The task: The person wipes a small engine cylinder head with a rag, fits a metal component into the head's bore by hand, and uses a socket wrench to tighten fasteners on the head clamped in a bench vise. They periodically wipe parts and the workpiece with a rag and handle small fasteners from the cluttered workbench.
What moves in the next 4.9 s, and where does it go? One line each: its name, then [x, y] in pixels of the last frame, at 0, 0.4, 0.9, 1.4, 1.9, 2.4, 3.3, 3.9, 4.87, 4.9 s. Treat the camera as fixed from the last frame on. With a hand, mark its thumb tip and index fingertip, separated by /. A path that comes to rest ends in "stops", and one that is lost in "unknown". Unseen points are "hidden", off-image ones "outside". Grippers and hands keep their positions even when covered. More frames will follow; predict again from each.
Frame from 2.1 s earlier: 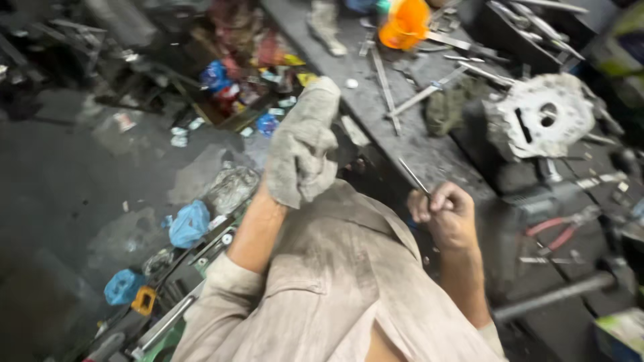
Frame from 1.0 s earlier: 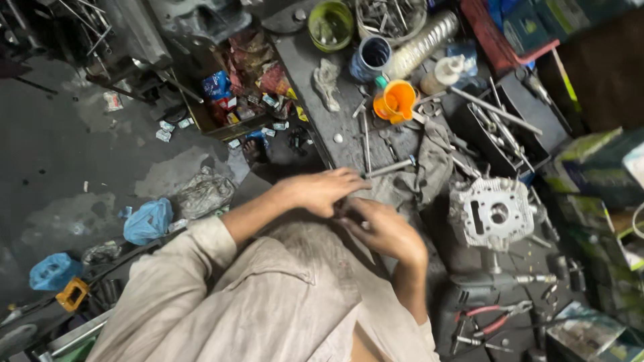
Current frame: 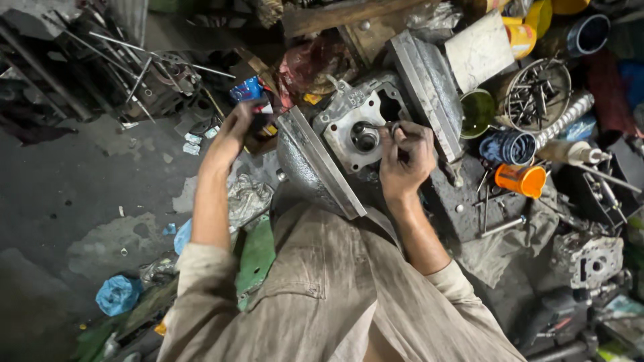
steel engine valve: [376, 129] [373, 131] [371, 136] [364, 124] [362, 120] [375, 132] hidden hidden hidden hidden
left hand: [246, 108]/[265, 108] [306, 92]/[315, 96] [311, 92]/[325, 90] [297, 80]/[306, 75] [315, 87]/[323, 67] [315, 88]/[323, 71] [303, 84]/[316, 75] [312, 89]/[322, 73] [316, 94]/[322, 77] [316, 95]/[322, 78]
right hand: [386, 127]/[401, 142] [381, 128]/[388, 144] [369, 147]/[370, 141] [353, 145]/[360, 123] [356, 152]/[361, 122] [374, 158]/[381, 131] [364, 156]/[359, 122] [369, 163]/[353, 128] [356, 143]/[367, 111] [359, 145]/[370, 115]

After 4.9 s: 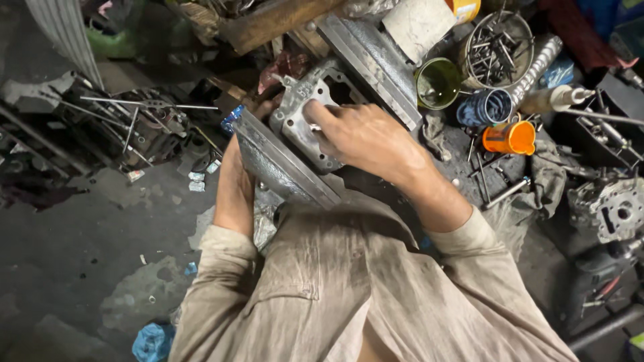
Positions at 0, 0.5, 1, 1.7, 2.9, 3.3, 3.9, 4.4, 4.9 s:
steel engine valve: hidden [337, 127] [342, 132] [341, 129] [336, 134] [337, 133] [341, 134] [339, 138] [342, 159]
left hand: [275, 104]/[280, 88] [284, 110]/[281, 92] [281, 104]/[279, 88] [282, 100]/[286, 85] [278, 105]/[275, 87] [281, 102]/[279, 81] [280, 105]/[276, 74] [283, 105]/[276, 81] [289, 119]/[283, 92]
right hand: [320, 142]/[323, 111] [325, 145]/[328, 132] [326, 143]/[329, 122] [559, 130]/[582, 115] [331, 126]/[344, 140] [321, 147]/[322, 130] [327, 140]/[324, 127] [324, 143]/[322, 128] [328, 159]/[325, 139]

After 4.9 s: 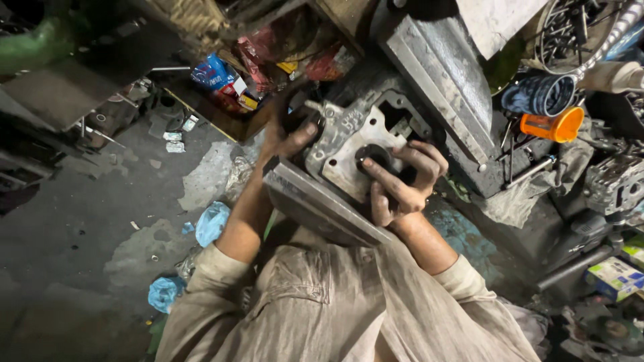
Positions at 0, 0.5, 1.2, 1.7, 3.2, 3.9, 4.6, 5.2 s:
steel engine valve: [372, 161] [372, 176] [371, 157] [355, 132] hidden hidden hidden hidden
left hand: [315, 125]/[297, 77] [318, 137]/[302, 80] [315, 122]/[294, 85] [299, 99]/[278, 60] [291, 93]/[295, 68] [287, 80]/[297, 32] [296, 94]/[297, 72] [228, 125]/[230, 99]
right hand: [373, 185]/[369, 163] [373, 194]/[366, 172] [378, 182]/[372, 160] [369, 172]/[360, 156] [372, 179]/[359, 142] [349, 133]/[334, 105] outside [500, 25]/outside

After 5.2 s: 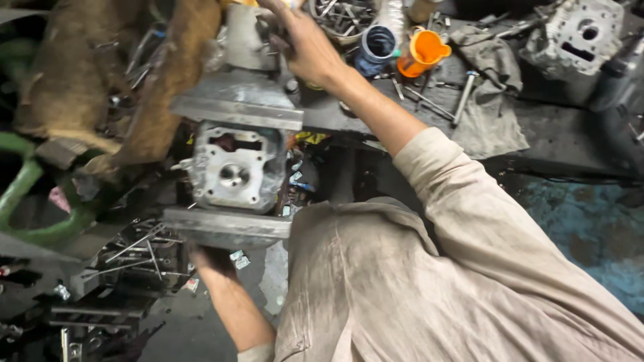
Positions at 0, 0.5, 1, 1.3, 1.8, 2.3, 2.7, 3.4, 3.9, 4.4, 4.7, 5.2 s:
steel T-handle socket wrench: [464, 98] [471, 84] [475, 71] [527, 41] [435, 94] [307, 168] [269, 173] [285, 172] [277, 170] [242, 178] [269, 182] [330, 153]
left hand: [195, 218]/[194, 202] [212, 240]/[209, 220] [265, 248]/[247, 247] [293, 256]/[283, 249] [264, 243]/[255, 241] [193, 241]/[179, 237] [213, 211]/[198, 197] [221, 220]/[202, 206] [211, 216]/[185, 205] [268, 202]/[282, 220] [294, 235]/[274, 226] [288, 86]/[277, 69]
right hand: [288, 49]/[272, 15] [443, 112]/[455, 94] [468, 98]/[471, 86] [566, 34]/[565, 24] [465, 113]/[461, 89] [311, 173]/[292, 158] [293, 190]/[259, 166] [304, 180]/[274, 182] [282, 153]/[271, 157] [276, 172]/[237, 162] [288, 172]/[276, 160] [321, 148]/[329, 151]

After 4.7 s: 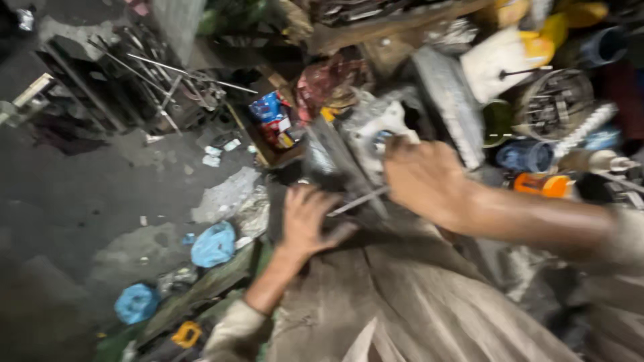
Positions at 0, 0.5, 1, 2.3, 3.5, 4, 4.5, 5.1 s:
steel T-handle socket wrench: [384, 166] [437, 189] [405, 164] [402, 166] [401, 162] [447, 200] [514, 268] [501, 229]
left hand: [353, 216]/[342, 193] [480, 124]/[486, 105] [382, 222]/[377, 213] [370, 227]/[361, 216] [360, 225]/[364, 208] [522, 176]/[543, 141] [345, 119]/[344, 95] [312, 139]/[306, 126]
right hand: [409, 177]/[407, 158] [433, 180]/[431, 185] [447, 193]/[445, 153] [421, 186]/[416, 145] [417, 199]/[417, 161] [429, 161]/[422, 163] [625, 312]/[588, 282] [470, 232]/[471, 225]

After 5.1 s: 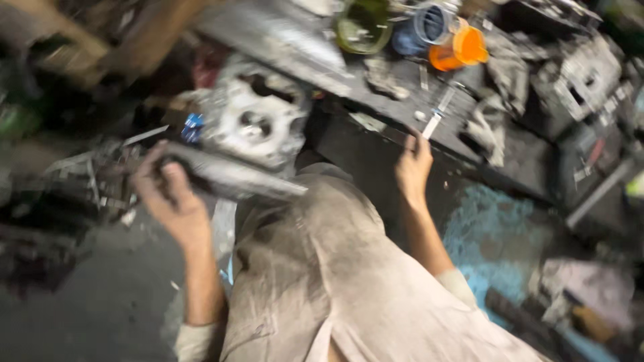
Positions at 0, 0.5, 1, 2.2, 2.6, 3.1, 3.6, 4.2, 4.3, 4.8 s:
grey cloth rag: [498, 101] [498, 101] [520, 140] [376, 201] [261, 134] [297, 140] [278, 151] [463, 133] stops
steel T-handle socket wrench: [438, 114] [457, 79] stops
left hand: [177, 164]/[167, 153] [168, 137]/[160, 133] [190, 135]/[178, 133] [285, 237]/[284, 223] [262, 233]/[258, 226] [218, 243]/[219, 231] [218, 235]/[221, 222] [151, 232]/[157, 220] [164, 225]/[169, 212] [158, 218]/[165, 208]
right hand: [413, 134]/[412, 126] [491, 104]/[532, 106] [528, 112]/[532, 108] [345, 199]/[342, 167] [284, 144]/[261, 128] [291, 97]/[282, 101] [272, 127]/[268, 113] [394, 16]/[421, 7] outside [399, 14]/[417, 8]

